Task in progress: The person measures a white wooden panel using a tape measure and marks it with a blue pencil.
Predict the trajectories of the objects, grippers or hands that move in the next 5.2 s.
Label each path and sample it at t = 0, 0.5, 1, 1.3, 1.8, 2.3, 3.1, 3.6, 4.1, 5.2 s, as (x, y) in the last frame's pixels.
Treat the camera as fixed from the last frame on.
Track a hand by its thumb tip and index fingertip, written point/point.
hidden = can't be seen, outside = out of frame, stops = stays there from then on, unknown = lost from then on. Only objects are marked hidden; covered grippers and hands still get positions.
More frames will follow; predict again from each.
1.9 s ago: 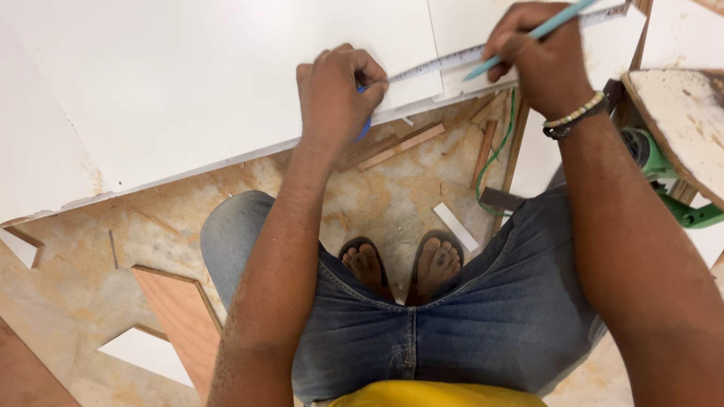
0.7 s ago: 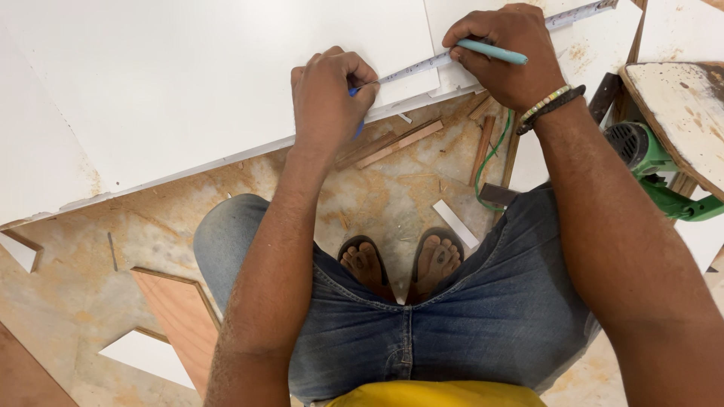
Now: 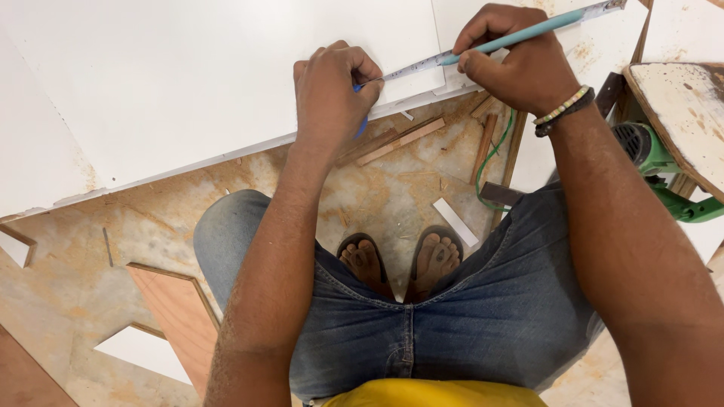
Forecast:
light blue pencil: (511, 38) (498, 45) (496, 47) (495, 48) (550, 10) (502, 40) (493, 42) stops
right hand: (466, 53)/(466, 50) (457, 57)/(459, 56) (453, 60)/(456, 58) (455, 59)/(457, 61) (497, 19)/(486, 32) (468, 43)/(464, 30) (462, 44)/(455, 32) (450, 48)/(446, 33) stops

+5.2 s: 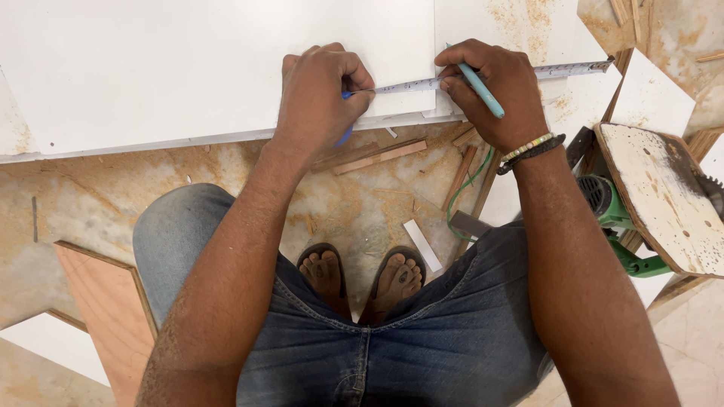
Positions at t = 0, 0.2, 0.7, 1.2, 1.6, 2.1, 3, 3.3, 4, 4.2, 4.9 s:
right hand: (441, 79)/(442, 64) (442, 78)/(443, 62) (446, 76)/(444, 66) (444, 80)/(443, 70) (444, 78)/(443, 69) (440, 76)/(447, 56) (442, 89)/(440, 87) (441, 91)/(438, 88) (440, 89)/(440, 87) (439, 90)/(439, 88) (452, 90)/(447, 96)

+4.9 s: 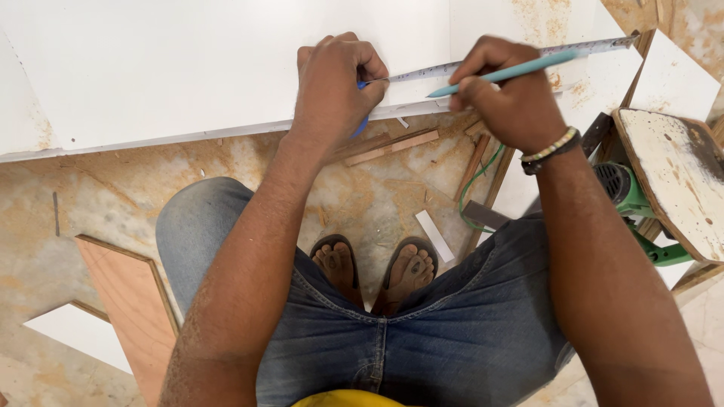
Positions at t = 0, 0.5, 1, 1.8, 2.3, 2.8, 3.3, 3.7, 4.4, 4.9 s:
light blue pencil: (503, 74) (500, 72) (520, 59) (524, 58) (525, 59) (522, 59) (506, 69) (488, 77) stops
right hand: (467, 77)/(461, 84) (471, 73)/(466, 73) (489, 57)/(480, 65) (495, 56)/(481, 63) (494, 58)/(481, 64) (492, 57)/(479, 65) (477, 67)/(470, 71) (452, 83)/(456, 78) stops

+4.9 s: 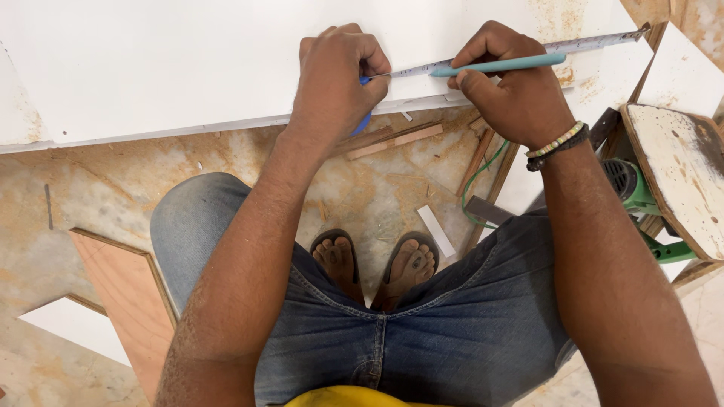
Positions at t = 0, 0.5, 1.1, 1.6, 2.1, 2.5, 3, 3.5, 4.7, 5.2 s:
light blue pencil: (499, 66) (497, 65) (621, 35) (515, 52) (513, 62) (501, 69) (500, 65) (503, 59) stops
right hand: (459, 72)/(464, 69) (459, 71)/(462, 69) (583, 14)/(566, 8) (485, 60)/(490, 35) (480, 59)/(490, 48) (474, 56)/(487, 55) (478, 55)/(486, 59) (482, 50)/(487, 50) stops

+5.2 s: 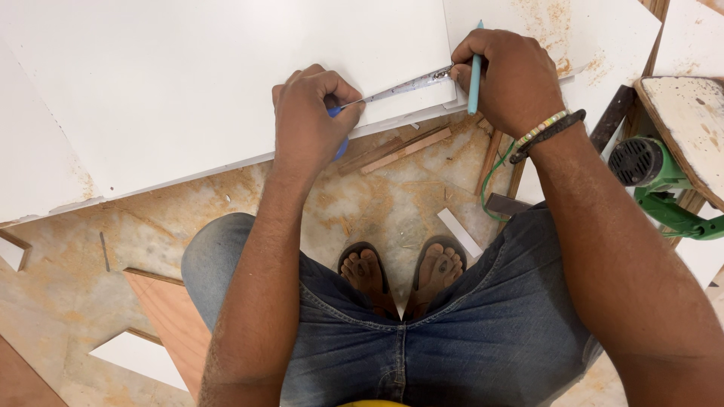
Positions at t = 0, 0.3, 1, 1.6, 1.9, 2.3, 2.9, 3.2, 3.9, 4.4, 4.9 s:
blue and white tape measure: (335, 113) (335, 112) (337, 114) (337, 113) (336, 114) (337, 115) (342, 144) stops
light blue pencil: (476, 68) (483, 65) (541, 32) (497, 73) (491, 72) (491, 71) (506, 88) (507, 81) (502, 82) (496, 85) (501, 79)
right hand: (453, 67)/(459, 64) (465, 54)/(467, 51) (526, 14)/(502, 29) (454, 86)/(456, 77) (450, 86)/(450, 79) (458, 81)/(452, 79) (479, 86)/(464, 88) (458, 89)/(461, 86) (452, 89)/(461, 86) (450, 91)/(458, 88) (459, 95)/(461, 97)

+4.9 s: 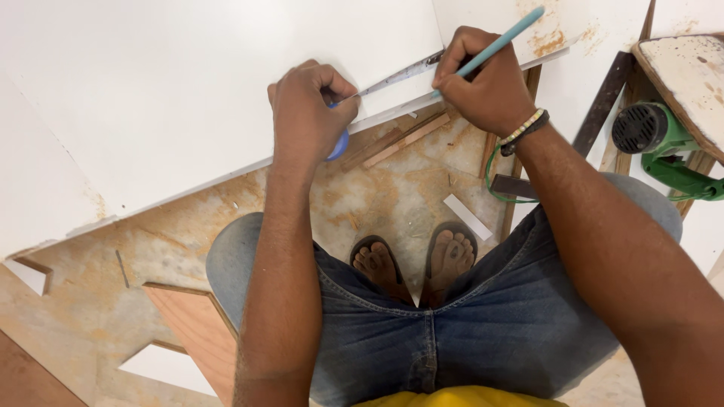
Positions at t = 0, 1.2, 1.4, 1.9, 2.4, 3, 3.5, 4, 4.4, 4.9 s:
blue and white tape measure: (337, 138) (373, 126) (381, 121) (375, 111) (355, 121) (358, 104) (360, 92) (359, 89) (355, 93) (329, 96)
light blue pencil: (489, 52) (435, 171) (425, 169) (483, 113) (537, 23) (436, 67) (468, 39) (465, 34) (479, 24) (466, 16)
left hand: (355, 101)/(348, 103) (303, 74)/(353, 86) (250, 101)/(343, 97) (285, 72)/(349, 82) (330, 51)/(348, 80) (387, 87)/(387, 76) (372, 89)/(369, 84) (375, 86)/(370, 83) (371, 87)/(366, 87) (343, 91)/(341, 89)
right hand: (448, 73)/(451, 74) (415, 173)/(385, 158) (400, 177)/(374, 158) (451, 103)/(431, 104) (516, 21)/(509, 18) (432, 73)/(427, 57) (449, 55)/(449, 54) (449, 49)/(449, 50) (458, 47)/(459, 45) (440, 52)/(458, 42)

